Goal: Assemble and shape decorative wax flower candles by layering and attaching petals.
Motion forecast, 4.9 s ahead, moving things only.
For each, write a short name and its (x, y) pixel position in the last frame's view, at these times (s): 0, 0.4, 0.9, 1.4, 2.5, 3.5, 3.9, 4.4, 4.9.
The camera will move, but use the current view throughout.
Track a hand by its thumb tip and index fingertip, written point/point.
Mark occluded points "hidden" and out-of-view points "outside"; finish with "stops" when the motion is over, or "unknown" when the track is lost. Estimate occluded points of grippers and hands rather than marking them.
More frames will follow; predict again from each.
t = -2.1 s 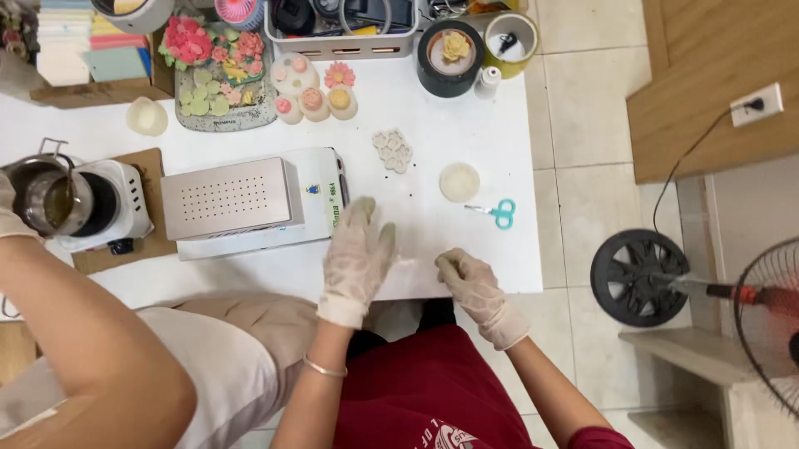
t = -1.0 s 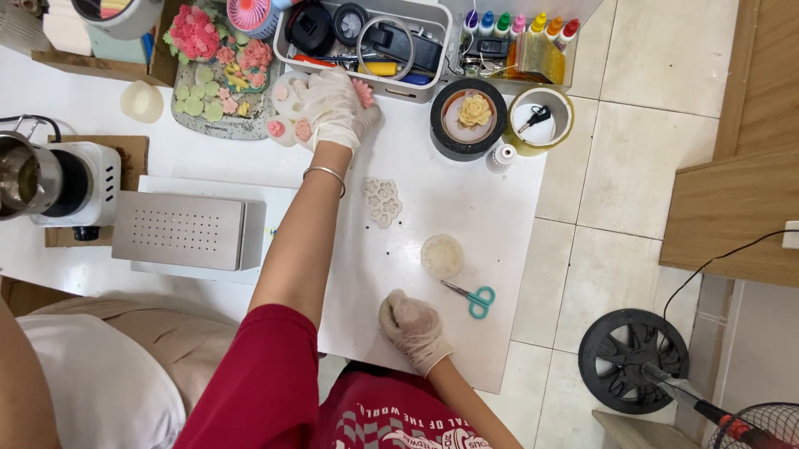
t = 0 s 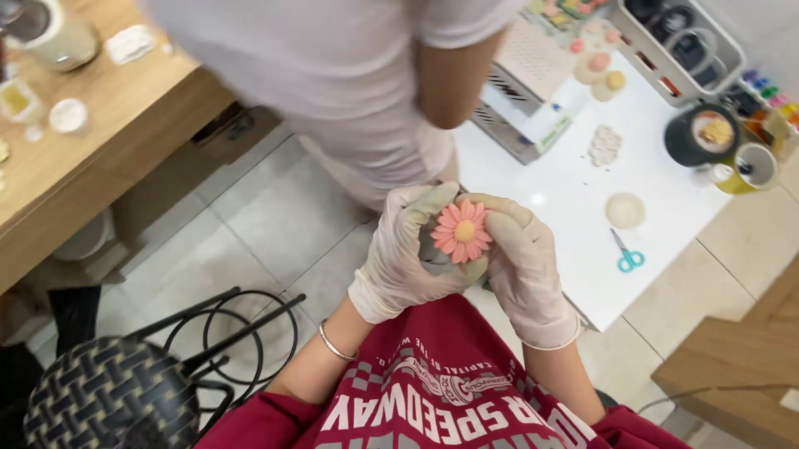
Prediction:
pink wax daisy with yellow center: (463, 231) (410, 274) (407, 101) outside outside outside outside outside outside
left hand: (481, 260)/(444, 186) (437, 276)/(409, 161) (443, 150)/(440, 43) (390, 4)/outside outside outside (315, 37)/(306, 7) (331, 34)/(323, 4) (297, 27)/(279, 0)
right hand: (499, 219)/(474, 201) (488, 208)/(455, 188) (471, 104)/(460, 84) (431, 34)/outside outside outside outside outside outside

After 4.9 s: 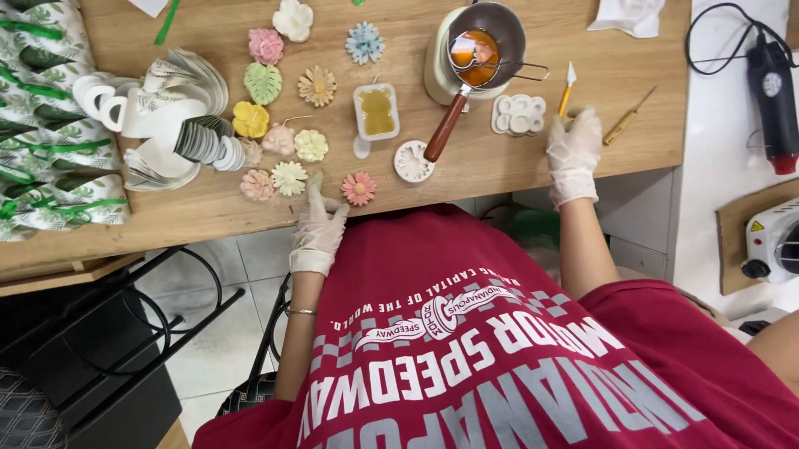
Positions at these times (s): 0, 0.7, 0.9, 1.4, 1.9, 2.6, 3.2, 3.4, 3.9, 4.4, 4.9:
yellow sculpting tool with white tips: (564, 100) (483, 197) (421, 198) (395, 174) (396, 155) (396, 162) (430, 190) (432, 190) (510, 182) (557, 72) (563, 79)
small translucent white wax piece: (361, 147) (361, 147) (361, 147) (361, 147) (361, 147) (362, 137) (349, 128) (419, 96) (457, 39) stops
left hand: (345, 208)/(318, 175) (337, 198)/(323, 180) (372, 206)/(336, 164) (376, 210)/(348, 167) (374, 188)/(351, 157) (372, 133)/(360, 136) (352, 133)/(355, 119) (409, 95)/(419, 87) (427, 38)/(436, 9) (325, 190)/(327, 180) (338, 210)/(330, 195)
right hand: (555, 117)/(570, 115) (489, 206)/(487, 197) (432, 210)/(418, 187) (408, 181)/(400, 165) (405, 166)/(402, 145) (411, 171)/(400, 148) (438, 201)/(427, 177) (441, 204)/(430, 178) (506, 197)/(506, 187) (560, 93)/(569, 72) (472, 43)/(483, 20)

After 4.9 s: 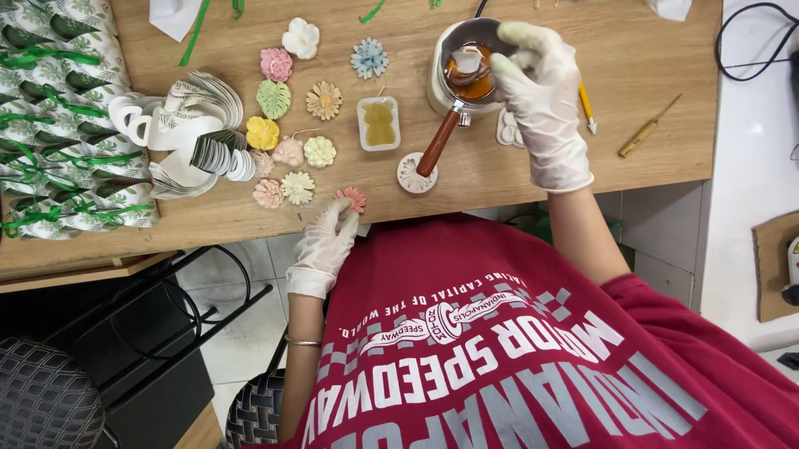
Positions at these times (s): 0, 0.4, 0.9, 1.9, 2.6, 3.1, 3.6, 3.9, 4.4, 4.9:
pink wax daisy with yellow center: (351, 201) (351, 201) (351, 201) (351, 201) (351, 201) (351, 201) (351, 201) (351, 201) (356, 213) (423, 221)
metal spoon: (464, 69) (453, 73) (464, 53) (483, 66) (476, 65) (472, 82) (476, 66) (480, 77) (496, 65) (496, 65)
left hand: (356, 217)/(349, 203) (368, 202)/(367, 187) (370, 199)/(368, 184) (355, 208)/(353, 196) (356, 214)/(345, 206) (353, 215)/(347, 204) (354, 213)/(341, 200) (361, 225)/(339, 190) (379, 218)/(356, 194) (446, 227)/(427, 183)
right hand: (491, 59)/(503, 36) (502, 49)/(491, 37) (485, 53)/(482, 47) (509, 45)/(503, 45) (511, 53)/(504, 46) (499, 62)/(492, 55) (509, 53)/(500, 45) (519, 57)/(515, 44) (573, 97)/(587, 66) (454, 205)/(445, 203)

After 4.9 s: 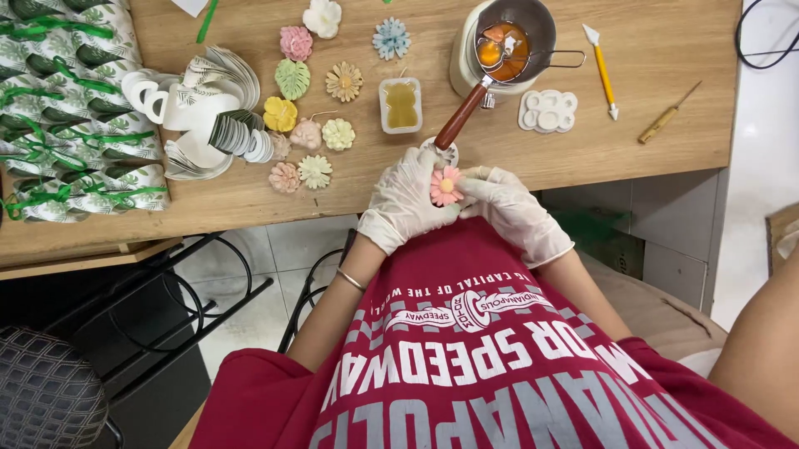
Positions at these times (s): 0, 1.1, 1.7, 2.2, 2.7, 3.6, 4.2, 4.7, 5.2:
pink wax daisy with yellow center: (446, 186) (481, 129) (467, 128) (439, 144) stops
round white silicone flower mold: (438, 152) (438, 145) (397, 168) (367, 179) stops
pale pink figure candle with wick: (307, 133) (307, 133) (307, 133) (307, 133) (307, 133) (313, 126) (446, 167) (455, 129) (444, 136)
left hand: (458, 205)/(439, 160) (443, 154)/(450, 140) (402, 185)/(395, 146) (353, 179)/(318, 157) (323, 138)/(304, 113) (319, 147)/(307, 116) (446, 168)/(443, 152) (412, 194)/(403, 156) (396, 200)/(392, 179)
right hand: (466, 183)/(456, 181) (485, 131)/(491, 130) (471, 134)/(479, 133) (487, 142)/(490, 151) (474, 166)/(485, 172) (475, 170)/(481, 174) (453, 176)/(446, 162) (458, 135)/(456, 120) (454, 143)/(445, 124)

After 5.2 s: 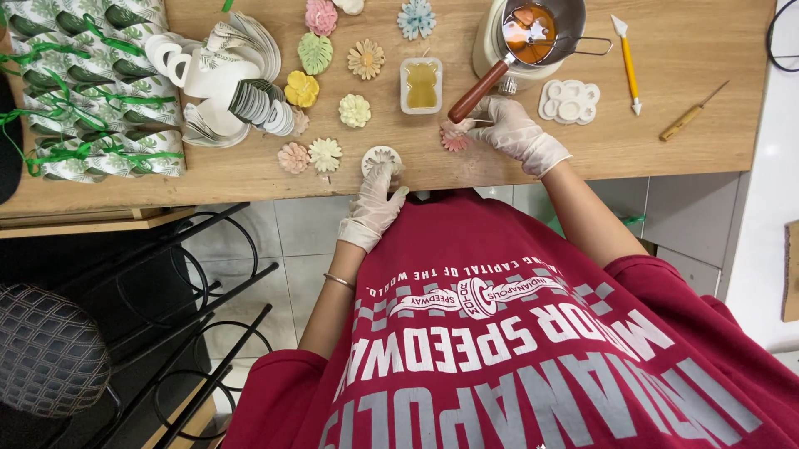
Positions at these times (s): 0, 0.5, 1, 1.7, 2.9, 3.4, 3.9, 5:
pale pink figure candle with wick: (458, 126) (455, 127) (453, 129) (455, 129) (460, 133) (453, 181) (448, 181) (456, 148)
left hand: (406, 191)/(402, 170) (409, 190)/(407, 171) (414, 184)/(413, 167) (416, 188)/(411, 170) (430, 181)/(426, 158) (464, 195)/(461, 172) (457, 198)/(454, 176) (451, 186)/(439, 150)
right hand: (467, 135)/(459, 116) (463, 139)/(458, 115) (465, 140)/(457, 122) (469, 145)/(464, 112) (480, 124)/(478, 122) (469, 164)/(472, 164) (474, 163)/(486, 160) (462, 162)/(463, 150)

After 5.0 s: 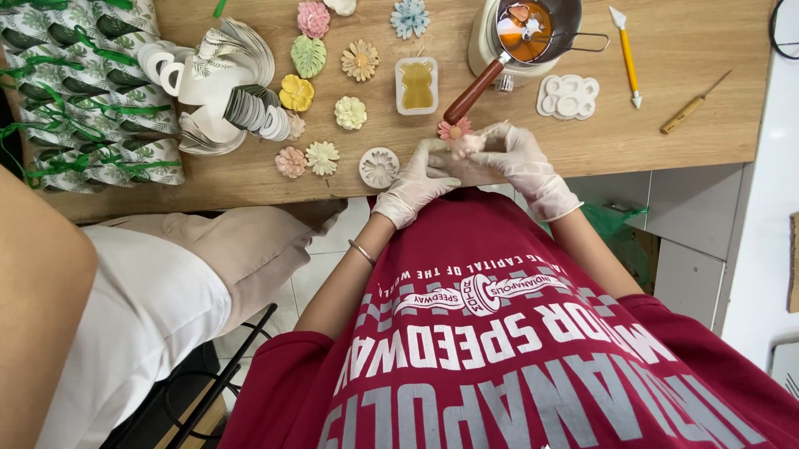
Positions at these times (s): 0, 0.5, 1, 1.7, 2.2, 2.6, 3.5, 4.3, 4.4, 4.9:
pink wax daisy with yellow center: (454, 128) (449, 124) (484, 151) (580, 96) (593, 90) (583, 95) (549, 149) (552, 139) (548, 140) (523, 145)
pale pink figure candle with wick: (467, 145) (463, 115) (485, 128) (587, 52) (603, 43) (581, 58) (553, 129) (550, 86) (592, 56) (670, 47)
left hand: (459, 184)/(449, 146) (456, 138)/(447, 120) (477, 151)/(484, 148) (567, 126)/(557, 81) (568, 127)/(555, 51) (575, 125)/(563, 46) (543, 155)/(538, 99) (517, 126)/(527, 87) (521, 133)/(529, 83) (516, 109)/(516, 93)
right hand: (472, 160)/(473, 146) (467, 124)/(466, 109) (493, 140)/(495, 124) (608, 83)/(618, 25) (609, 70)/(632, 28) (593, 83)/(605, 36) (550, 156)/(564, 109) (577, 106)/(576, 85) (614, 73)/(600, 73) (714, 53)/(673, 72)

